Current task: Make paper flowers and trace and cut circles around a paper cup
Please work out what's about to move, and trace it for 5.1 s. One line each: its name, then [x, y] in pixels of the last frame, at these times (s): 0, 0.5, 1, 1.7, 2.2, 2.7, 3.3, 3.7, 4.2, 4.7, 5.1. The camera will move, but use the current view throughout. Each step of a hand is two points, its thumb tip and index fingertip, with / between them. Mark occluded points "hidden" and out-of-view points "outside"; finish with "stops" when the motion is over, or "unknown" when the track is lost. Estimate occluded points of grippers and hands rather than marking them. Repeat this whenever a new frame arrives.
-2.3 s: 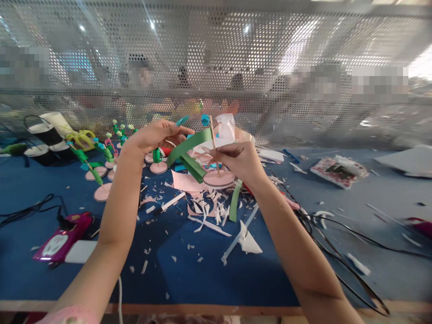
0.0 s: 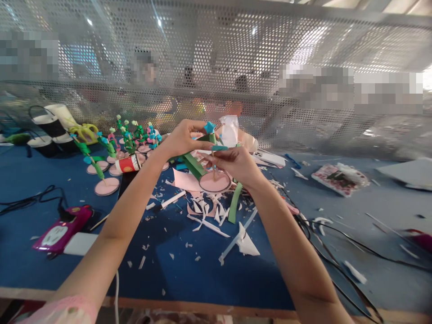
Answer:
long green paper strip: [201, 141] [190, 163] [190, 157] [195, 149] [196, 153] [199, 154] stops
left hand: [219, 150]/[214, 141] [224, 140]/[217, 141] [222, 142]/[216, 139] [214, 145]/[211, 135] [224, 147]/[217, 138] [223, 147]/[219, 140] [223, 144]/[219, 139] [225, 144]/[220, 138] [229, 142]/[222, 137] [228, 141]/[224, 136] [225, 141]/[224, 137]
right hand: [203, 162]/[204, 162] [207, 154]/[207, 158] [208, 154]/[206, 159] [208, 151]/[210, 157] [206, 156]/[214, 156] [204, 155]/[219, 157] [206, 159]/[211, 157] [205, 160]/[216, 159] [204, 158]/[218, 159] [205, 157]/[218, 159] [204, 154]/[217, 160]

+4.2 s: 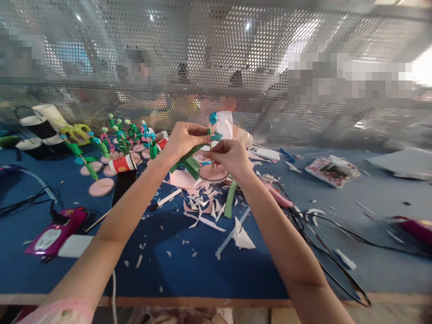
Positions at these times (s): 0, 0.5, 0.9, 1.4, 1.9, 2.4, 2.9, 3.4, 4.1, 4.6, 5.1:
left hand: [221, 138]/[215, 134] [220, 137]/[217, 132] [218, 137]/[217, 133] [222, 135]/[218, 136] [217, 138]/[215, 139] [218, 136]/[216, 135] [215, 138]/[214, 129] [218, 135]/[214, 130] [212, 135]/[201, 133] [212, 135]/[202, 134] [217, 136]/[212, 133]
right hand: [197, 155]/[212, 155] [198, 154]/[211, 155] [197, 151]/[211, 156] [197, 154]/[211, 158] [197, 153]/[213, 159] [198, 151]/[211, 157] [201, 150]/[204, 154] [197, 152]/[199, 156] [197, 150]/[200, 155] stops

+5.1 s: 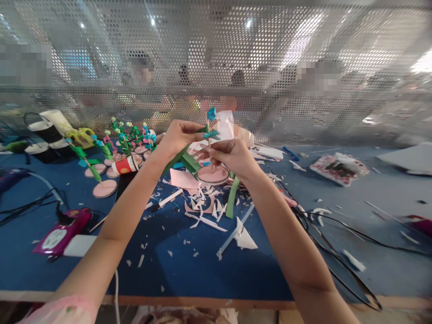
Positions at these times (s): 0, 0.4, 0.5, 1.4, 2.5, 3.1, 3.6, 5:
blue paper flower on stick with pink round base: [210, 146] [211, 147] [211, 147] [213, 143] [212, 140] [208, 138] [209, 137] [210, 134]
long green paper strip: [180, 155] [172, 156] [170, 157] [180, 163] [212, 131] [208, 132] [222, 134] [211, 134]
left hand: [214, 136]/[210, 133] [211, 138]/[207, 133] [209, 139]/[206, 134] [220, 143]/[216, 134] [224, 142]/[220, 134] [221, 143]/[218, 124] [216, 134]/[214, 123] [221, 147]/[215, 133]
right hand: [201, 151]/[201, 154] [204, 152]/[200, 156] [204, 152]/[201, 157] [201, 151]/[209, 152] [199, 159]/[209, 157] [201, 161]/[205, 159] [199, 162]/[212, 158] [200, 157]/[203, 154]

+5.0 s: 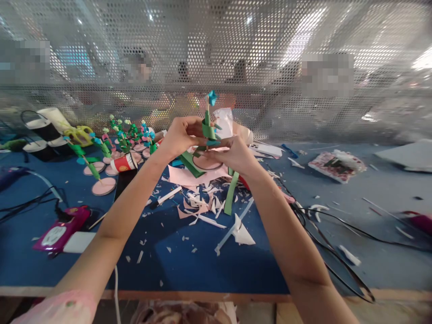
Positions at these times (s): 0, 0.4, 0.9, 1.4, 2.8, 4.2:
blue paper flower on stick with pink round base: [208, 131] [210, 131] [206, 134] [208, 134] [202, 136] [201, 138]
long green paper strip: [209, 131] [210, 130] [205, 129] [208, 129] [202, 124] [200, 125]
left hand: [219, 144]/[213, 130] [210, 145]/[211, 131] [206, 150]/[213, 133] [191, 144]/[206, 130] [202, 143]/[215, 126] [211, 135]/[209, 129]
right hand: [198, 155]/[201, 152] [200, 152]/[208, 153] [197, 157]/[211, 156] [196, 157]/[211, 157] [194, 159]/[192, 160] [193, 161]/[202, 159]

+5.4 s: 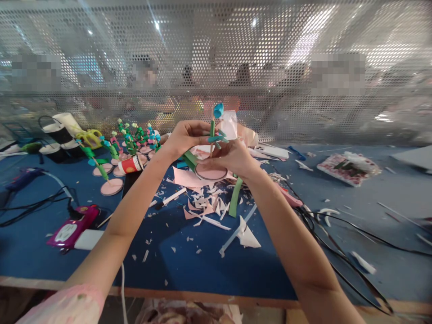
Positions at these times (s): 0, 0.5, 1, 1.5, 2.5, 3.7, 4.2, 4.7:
left hand: [217, 143]/[215, 133] [217, 143]/[215, 131] [221, 142]/[219, 131] [220, 142]/[218, 131] [225, 141]/[224, 129] [224, 140]/[219, 131] stops

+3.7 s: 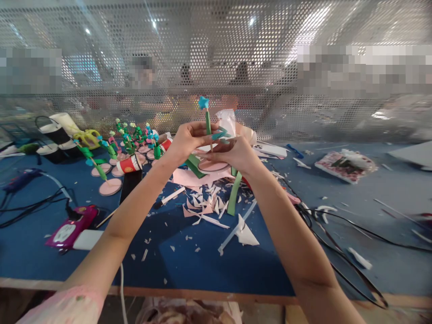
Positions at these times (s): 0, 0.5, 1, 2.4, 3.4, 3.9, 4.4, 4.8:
left hand: [221, 139]/[217, 130] [219, 134]/[217, 128] [219, 136]/[216, 127] [216, 140]/[218, 126] [214, 145]/[215, 138] [217, 148]/[219, 139] stops
right hand: [200, 158]/[207, 153] [200, 155]/[208, 154] [198, 157]/[215, 156] [196, 158]/[205, 155] [196, 161]/[208, 155] [201, 166]/[208, 155] stops

